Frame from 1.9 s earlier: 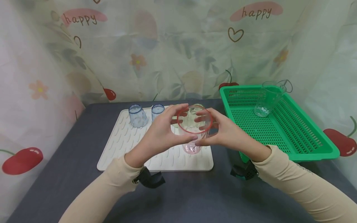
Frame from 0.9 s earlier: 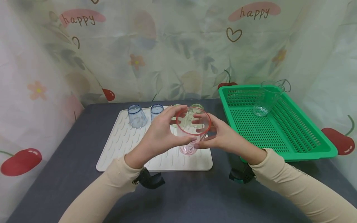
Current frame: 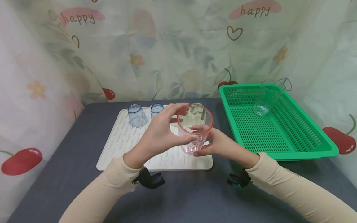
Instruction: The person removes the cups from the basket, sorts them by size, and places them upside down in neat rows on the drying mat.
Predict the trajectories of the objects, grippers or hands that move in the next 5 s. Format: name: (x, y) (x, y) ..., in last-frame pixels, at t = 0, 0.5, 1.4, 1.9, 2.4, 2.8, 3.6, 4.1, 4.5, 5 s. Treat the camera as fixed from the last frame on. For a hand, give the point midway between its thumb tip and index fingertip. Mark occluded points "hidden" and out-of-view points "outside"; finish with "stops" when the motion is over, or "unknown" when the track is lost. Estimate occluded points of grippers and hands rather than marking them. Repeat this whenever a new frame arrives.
tall pink glass: (194, 130) (194, 130) (196, 130) (197, 129) (199, 129) (199, 129) (200, 128) (199, 128) (195, 126) (190, 143)
left hand: (192, 121) (191, 121) (177, 115) (157, 119) (139, 127) (135, 143) (125, 162) stops
right hand: (191, 140) (191, 140) (193, 140) (194, 140) (195, 139) (195, 139) (196, 139) (200, 143) (201, 140) (200, 132)

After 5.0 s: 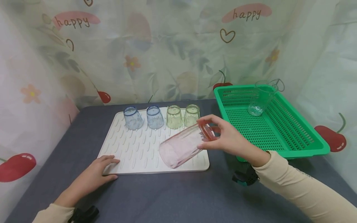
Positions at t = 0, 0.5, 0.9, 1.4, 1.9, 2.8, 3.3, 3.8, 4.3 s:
tall pink glass: (186, 144) (188, 135) (180, 129) (160, 123) (143, 129) (142, 134) stops
right hand: (196, 133) (190, 122) (178, 114) (159, 110) (142, 117) (140, 122) stops

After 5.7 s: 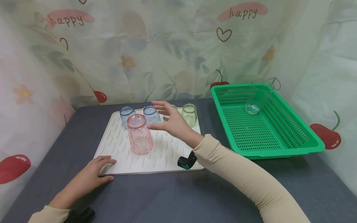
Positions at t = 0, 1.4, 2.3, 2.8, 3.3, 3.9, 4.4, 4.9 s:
right hand: (151, 114) (246, 75) (265, 74) (264, 75) (266, 83) (262, 85) (261, 87) (260, 87)

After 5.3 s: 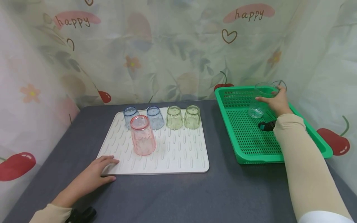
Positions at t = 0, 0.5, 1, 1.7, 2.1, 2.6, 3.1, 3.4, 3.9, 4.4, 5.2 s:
tall clear glass: (262, 101) (259, 103) (258, 104) (256, 93) (252, 87) (246, 82) (236, 85) (229, 90) (217, 100) (210, 107) (192, 127)
left hand: (120, 169) (120, 169) (120, 169) (120, 169) (120, 168) (120, 169) (120, 169) (120, 168) (117, 144) (125, 123) (166, 118)
right hand: (264, 91) (261, 92) (258, 91) (256, 81) (253, 75) (249, 72) (239, 75) (231, 79) (220, 89) (212, 97) (194, 119)

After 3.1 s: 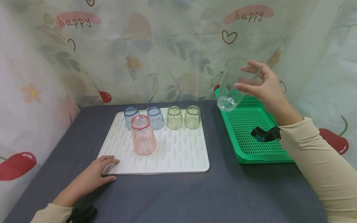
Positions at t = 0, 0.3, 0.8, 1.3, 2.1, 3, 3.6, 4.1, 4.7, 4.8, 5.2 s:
tall clear glass: (237, 85) (229, 90) (218, 100) (211, 107) (193, 126) (185, 137) (184, 137) (181, 126) (182, 124) stops
left hand: (121, 168) (120, 167) (118, 144) (126, 123) (167, 118) (182, 128) (182, 127) (175, 119) (163, 118) stops
right hand: (239, 75) (231, 80) (220, 89) (212, 97) (194, 119) (187, 130) (185, 131) (184, 142) (196, 134) (198, 132) (201, 131)

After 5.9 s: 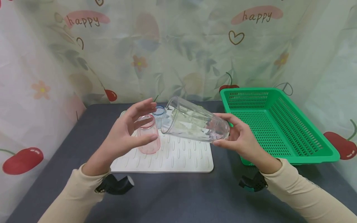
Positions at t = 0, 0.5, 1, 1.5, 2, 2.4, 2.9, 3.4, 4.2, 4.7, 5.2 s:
tall clear glass: (194, 122) (197, 122) (198, 122) (199, 121) (202, 123) (203, 133) (198, 129) (189, 128) (182, 135) stops
left hand: (156, 118) (138, 129) (131, 145) (127, 157) (127, 160) stops
right hand: (211, 129) (214, 129) (215, 129) (216, 128) (218, 124) (215, 118) (202, 114) (189, 113) (179, 121) (178, 122) (176, 123)

